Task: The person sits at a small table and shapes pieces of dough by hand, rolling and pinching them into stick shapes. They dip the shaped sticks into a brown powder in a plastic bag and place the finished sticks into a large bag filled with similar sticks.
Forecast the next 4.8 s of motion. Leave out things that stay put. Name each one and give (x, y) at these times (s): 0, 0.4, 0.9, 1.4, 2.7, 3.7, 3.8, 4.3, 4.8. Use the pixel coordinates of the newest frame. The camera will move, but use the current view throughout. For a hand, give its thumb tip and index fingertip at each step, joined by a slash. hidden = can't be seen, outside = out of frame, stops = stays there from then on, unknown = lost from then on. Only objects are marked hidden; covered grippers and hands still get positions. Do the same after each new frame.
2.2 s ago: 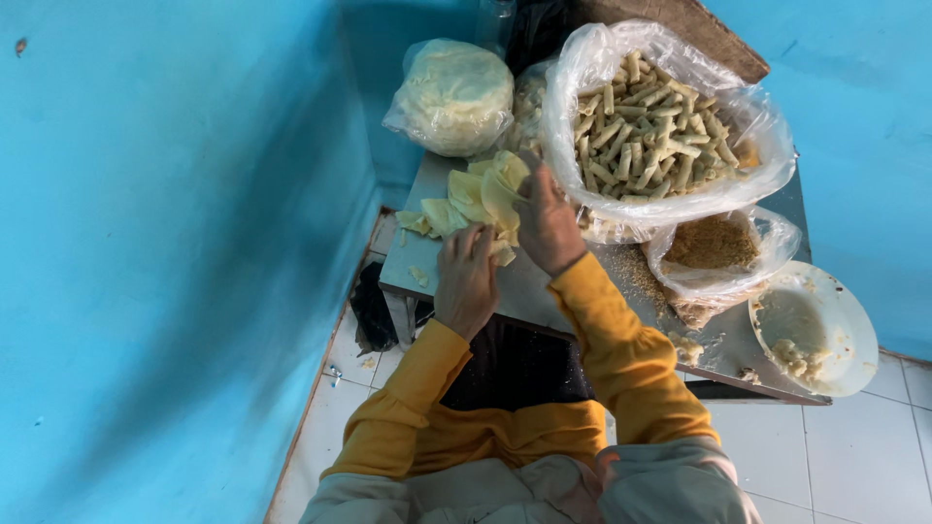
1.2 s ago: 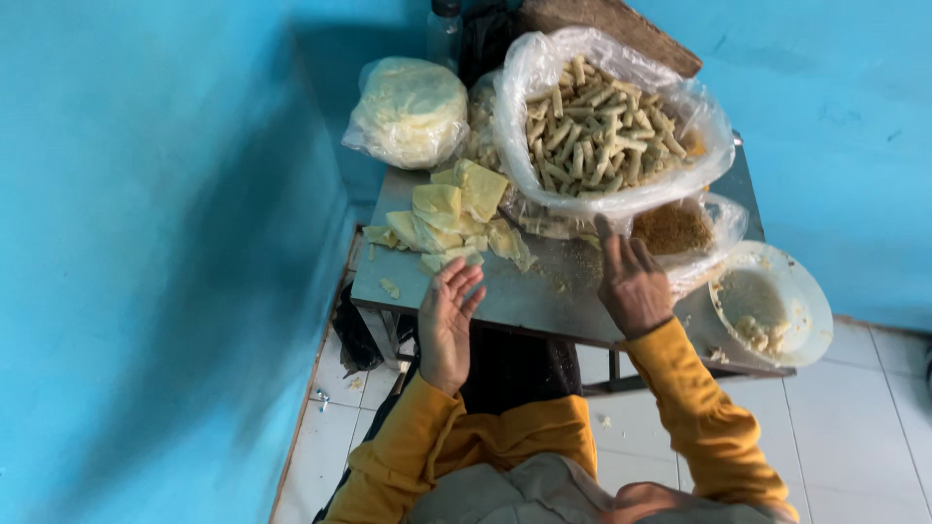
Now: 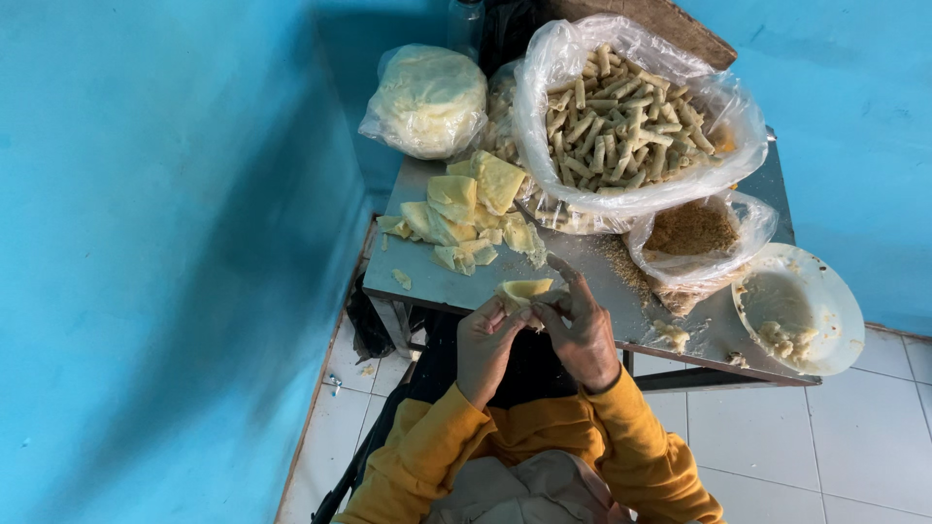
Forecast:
small stack of yellow dough wrappers: (524, 293) (520, 296) (525, 298) (535, 301) (481, 276) (458, 252) stops
thin yellow dough wrapper: hidden hidden hidden hidden (581, 292) (527, 306) stops
left hand: (522, 314)/(527, 296) (508, 311)/(516, 295) (525, 318)/(527, 296) (526, 320)/(534, 301) (473, 271)/(466, 265) (502, 321)/(507, 314) stops
right hand: (541, 307)/(556, 258) (537, 313)/(552, 268) (538, 318)/(552, 273) (544, 323)/(560, 281) (601, 292)/(619, 254) (664, 361)/(637, 335) (643, 346)/(619, 332) (545, 305)/(521, 269) (589, 293)/(574, 287)

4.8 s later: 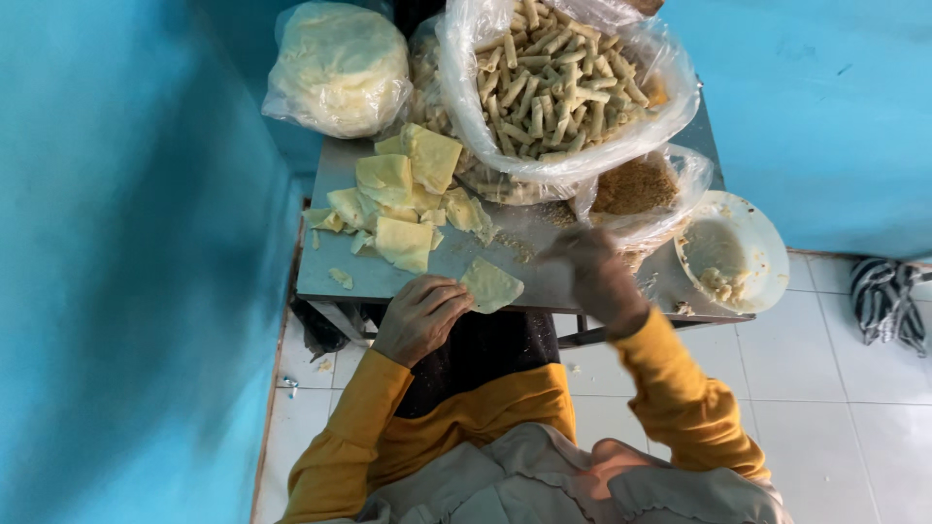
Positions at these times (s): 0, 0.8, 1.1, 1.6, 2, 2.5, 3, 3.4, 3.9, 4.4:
left hand: (469, 306)/(467, 297) (466, 302)/(462, 293) (471, 298)/(465, 288) (475, 295)/(468, 290) (472, 308)/(476, 289) (476, 295)/(481, 283) (477, 300)/(480, 286) (488, 295)/(482, 284) (481, 275)/(481, 270) (480, 290)/(477, 279)
right hand: (559, 264)/(542, 260) (598, 185)/(616, 170) (481, 281)/(486, 271) (525, 296)/(507, 279) (520, 305)/(502, 287) (499, 280)/(493, 241) (504, 283)/(519, 230) (507, 290)/(498, 251) (504, 286)/(492, 237) (499, 273)/(486, 224)

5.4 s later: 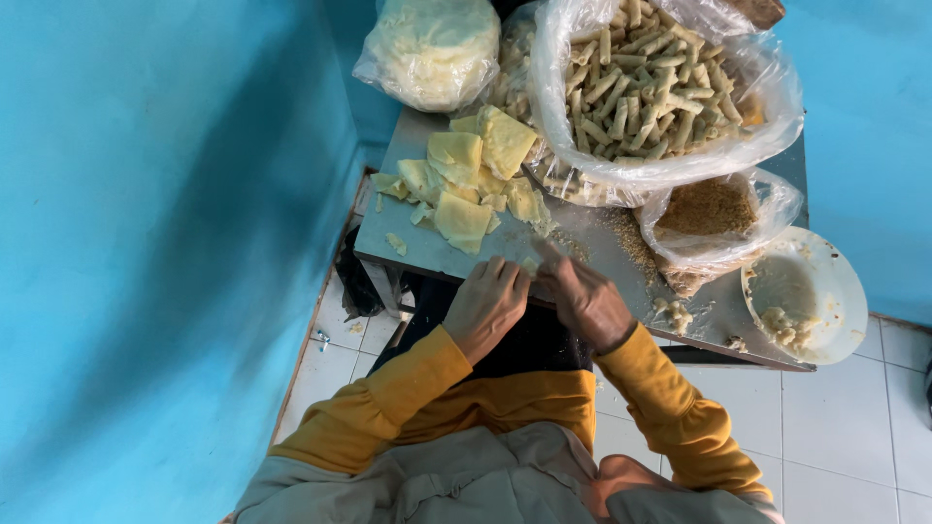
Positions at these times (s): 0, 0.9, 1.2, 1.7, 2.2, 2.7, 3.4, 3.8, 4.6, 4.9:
thin yellow dough wrapper: (530, 271) (629, 139) hidden hidden hidden hidden hidden hidden hidden hidden
thin yellow dough wrapper: hidden hidden hidden (495, 219) (536, 275) (541, 282) (534, 276) stops
left hand: (513, 291)/(513, 276) (448, 223)/(437, 184) (434, 218)/(431, 184) (458, 230)/(452, 192) (509, 293)/(505, 259) (518, 307)/(513, 286) (511, 295)/(505, 287) stops
right hand: (547, 278)/(540, 239) (653, 159)/(630, 127) (468, 245)/(474, 197) (519, 212)/(518, 184) (572, 295)/(543, 266) (660, 328)/(636, 298) (622, 297)/(595, 290) (561, 271)/(541, 240) (660, 178)/(694, 163) (661, 178)/(699, 163)

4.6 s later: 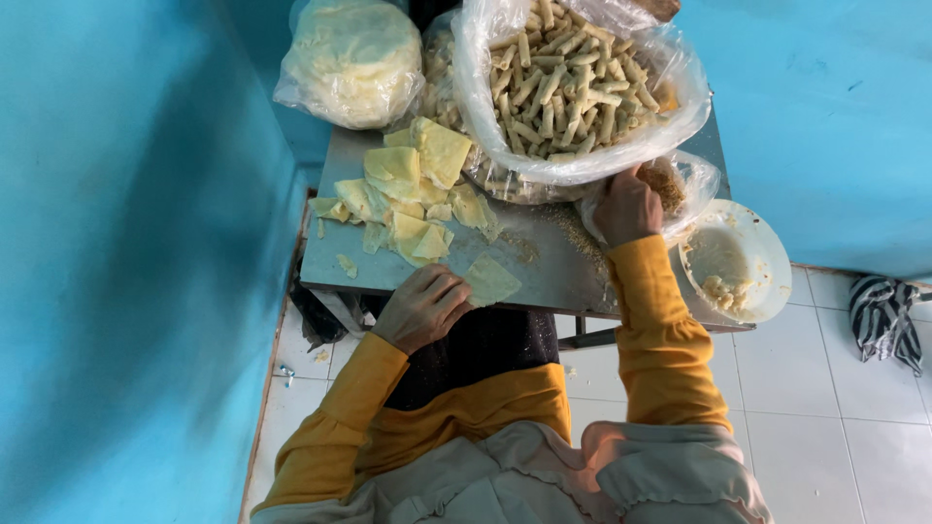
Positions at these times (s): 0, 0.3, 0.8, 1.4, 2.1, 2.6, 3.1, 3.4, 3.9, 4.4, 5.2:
thin yellow dough wrapper: (489, 281) (489, 278) (478, 274) (489, 276) (485, 277) (488, 270) (489, 271) (486, 271) (489, 272) (491, 261) (487, 255)
left hand: (469, 303)/(466, 290) (469, 302)/(464, 289) (469, 297)/(463, 290) (475, 293)/(467, 287) (474, 307)/(477, 287) (477, 287)/(479, 277) (487, 291)/(481, 281) (481, 274)/(478, 267) (479, 283)/(479, 275) (472, 283)/(476, 269) (449, 255)/(433, 231)
right hand: (598, 169)/(627, 151) (600, 169)/(631, 150) (481, 283)/(481, 268) (515, 295)/(502, 274) (518, 296)/(504, 279) (496, 278)/(493, 231) (497, 272)/(491, 227) (500, 277)/(493, 228) (503, 264)/(492, 218) (502, 273)/(493, 228) (512, 262)/(495, 213)

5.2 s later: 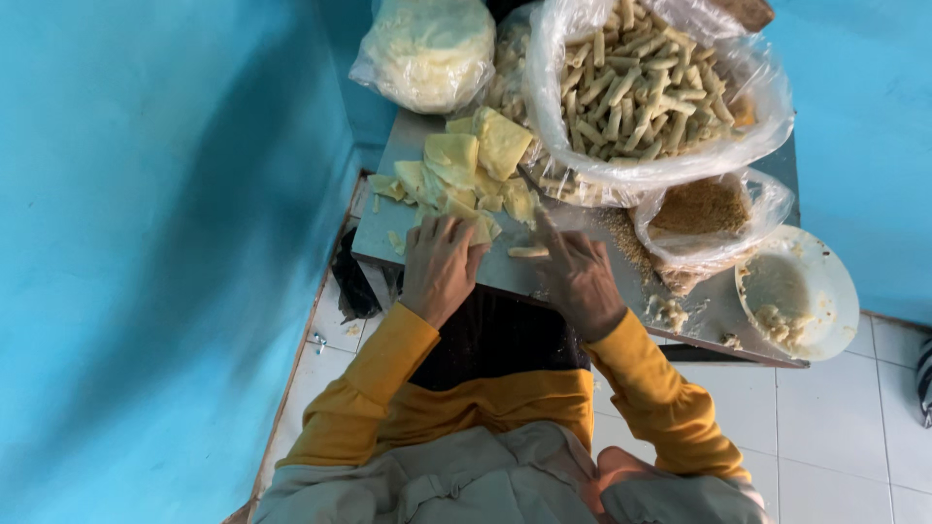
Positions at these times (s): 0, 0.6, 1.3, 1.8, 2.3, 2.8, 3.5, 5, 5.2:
thin yellow dough wrapper: hidden hidden hidden (509, 210) (536, 280) (538, 274) (532, 270) stops
left hand: (490, 246)/(477, 221) (475, 245)/(469, 230) (460, 210)/(456, 212) (465, 233)/(464, 217) (514, 296)/(513, 273) (511, 288)/(513, 281) (508, 287)/(512, 279) stops
right hand: (552, 262)/(542, 209) (544, 210)/(539, 192) (480, 231)/(520, 166) (521, 219)/(543, 164) (601, 281)/(609, 252) (684, 337)/(660, 293) (556, 278)/(529, 244) (674, 188)/(712, 164) (564, 239)/(581, 210)

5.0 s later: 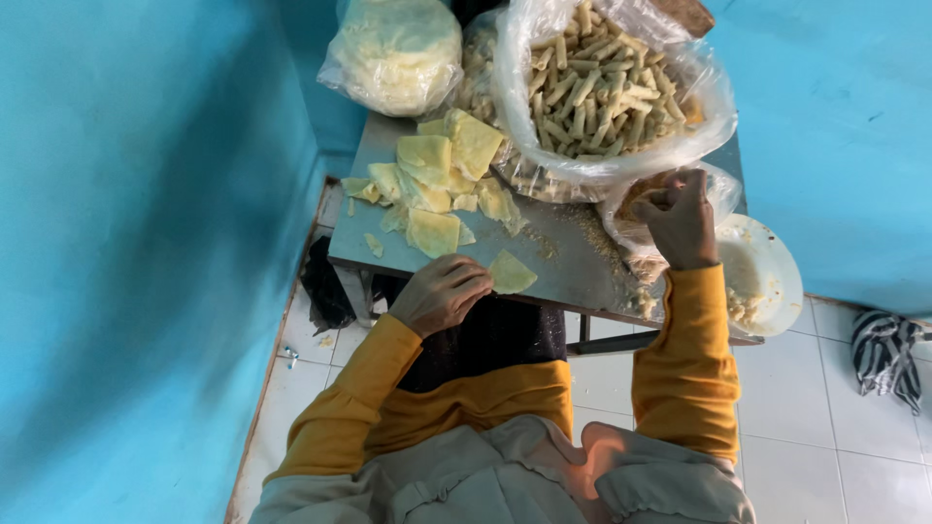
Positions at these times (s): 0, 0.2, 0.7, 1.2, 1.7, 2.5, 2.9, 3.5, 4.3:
left hand: (488, 291)/(487, 284) (489, 292)/(487, 284) (486, 288)/(485, 285) (493, 299)/(500, 278) (492, 280)/(499, 271) (505, 264)/(498, 259) (493, 273)/(494, 263) (494, 270)/(493, 258) (425, 222)/(433, 206)
right hand: (635, 195)/(667, 172) (539, 246)/(553, 218) (535, 271)/(541, 265) (539, 274)/(535, 244) (513, 273)/(513, 238) (524, 262)/(520, 217) (528, 271)/(529, 249) (527, 254)/(522, 223) (540, 195)/(529, 154)

